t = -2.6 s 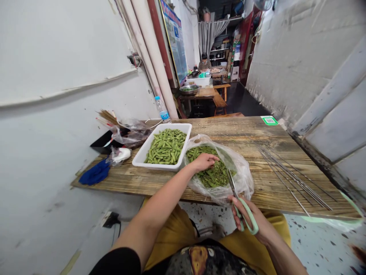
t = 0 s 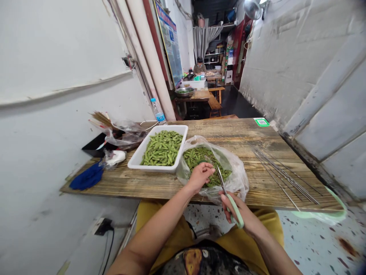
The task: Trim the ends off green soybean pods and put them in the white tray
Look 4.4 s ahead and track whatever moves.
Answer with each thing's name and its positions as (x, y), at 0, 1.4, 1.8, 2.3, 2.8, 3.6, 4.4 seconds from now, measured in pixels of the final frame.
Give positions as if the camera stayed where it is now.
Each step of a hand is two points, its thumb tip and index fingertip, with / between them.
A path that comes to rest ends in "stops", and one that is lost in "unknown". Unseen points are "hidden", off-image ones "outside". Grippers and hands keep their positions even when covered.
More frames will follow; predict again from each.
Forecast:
scissors with pale green handles: (228, 198) (230, 200) (219, 201) (228, 198) (221, 195) (224, 197) (223, 198)
left hand: (217, 170)/(215, 167) (196, 175)/(198, 172) (192, 174)/(195, 171) (201, 169)/(202, 169) (199, 176)/(197, 173) (214, 175)/(209, 179) (215, 173)/(209, 173)
right hand: (221, 196)/(218, 196) (230, 189)/(220, 198) (219, 187)/(210, 198) (226, 190)/(217, 194) (218, 186)/(212, 195) (216, 195)/(220, 205) (218, 194)/(215, 200)

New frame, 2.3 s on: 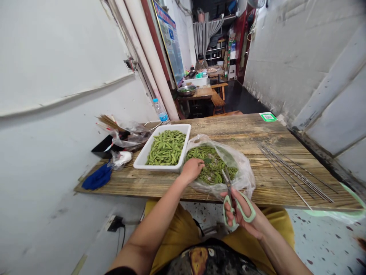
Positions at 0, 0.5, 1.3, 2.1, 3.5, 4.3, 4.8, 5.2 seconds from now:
scissors with pale green handles: (233, 196) (226, 194) (230, 195) (228, 197) (226, 198) (229, 194) (227, 195) (239, 194)
handful of green soybean pods: hidden hidden (213, 172) (213, 173) hidden (209, 168) (210, 171) (205, 166)
left hand: (205, 167)/(206, 167) (204, 174)/(201, 172) (218, 174)/(214, 178) (219, 171)/(213, 171) (206, 171)/(206, 171) (212, 173)/(212, 173) (217, 172)/(213, 173) (214, 167)/(213, 167)
right hand: (231, 189)/(222, 193) (222, 185)/(216, 193) (220, 194)/(225, 204) (223, 192)/(220, 199) (222, 191)/(220, 200) (221, 194)/(225, 201) (220, 195)/(224, 206) (234, 190)/(230, 194)

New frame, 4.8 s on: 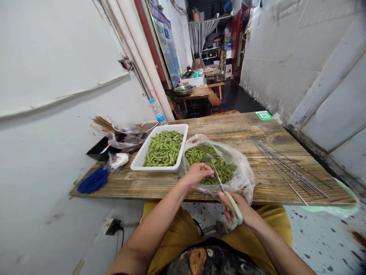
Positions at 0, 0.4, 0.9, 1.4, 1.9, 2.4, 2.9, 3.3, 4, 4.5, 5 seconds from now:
scissors with pale green handles: (226, 194) (237, 193) (239, 201) (241, 202) (237, 196) (237, 194) (231, 195) (230, 195) (229, 198) stops
handful of green soybean pods: (208, 170) (203, 166) (208, 168) (212, 170) (216, 172) (213, 171) (210, 167) (210, 168) (156, 139) hidden hidden
left hand: (216, 171)/(211, 172) (212, 167)/(211, 166) (215, 174)/(216, 173) (222, 173)/(224, 174) (220, 173)/(219, 174) (222, 171)/(216, 173) (219, 170)/(213, 168) (220, 171)/(214, 169) (157, 132)/(159, 129) (201, 172)/(204, 174) (210, 174)/(210, 172)
right hand: (219, 194)/(223, 205) (232, 189)/(229, 193) (234, 196)/(235, 209) (236, 198)/(234, 205) (230, 196)/(234, 204) (231, 192)/(229, 197) (226, 191)/(225, 200) (225, 192)/(227, 202) (225, 195)/(221, 198) (227, 194)/(221, 202) (221, 198)/(221, 206)

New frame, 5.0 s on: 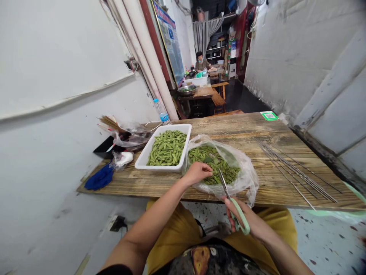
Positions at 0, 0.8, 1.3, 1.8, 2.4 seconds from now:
left hand: (213, 174)/(212, 173) (218, 174)/(216, 175) (219, 170)/(215, 171) (211, 164)/(206, 164) (205, 167)/(207, 166)
right hand: (224, 199)/(224, 207) (221, 199)/(223, 204) (226, 195)/(227, 207) (229, 194)/(227, 198) (231, 199)/(226, 200)

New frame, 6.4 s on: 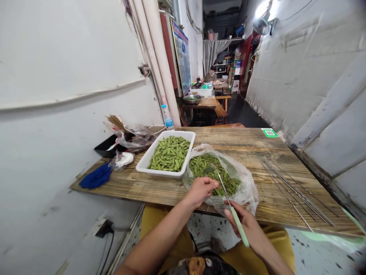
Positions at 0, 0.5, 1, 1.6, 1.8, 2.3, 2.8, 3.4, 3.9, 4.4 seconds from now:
handful of green soybean pods: hidden hidden hidden hidden hidden (206, 176) (210, 178) (217, 180) (216, 182) (216, 188)

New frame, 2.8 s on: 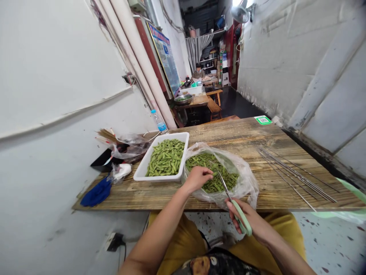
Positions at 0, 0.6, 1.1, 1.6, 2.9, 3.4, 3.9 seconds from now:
handful of green soybean pods: (209, 175) (214, 176) (214, 178) (215, 184) (208, 172) (211, 174) (217, 176)
left hand: (213, 176)/(214, 175) (220, 176)/(217, 173) (219, 177)/(219, 175) (220, 183)/(218, 192) (208, 171)/(211, 171) (214, 176)/(217, 175) (216, 178)/(221, 183)

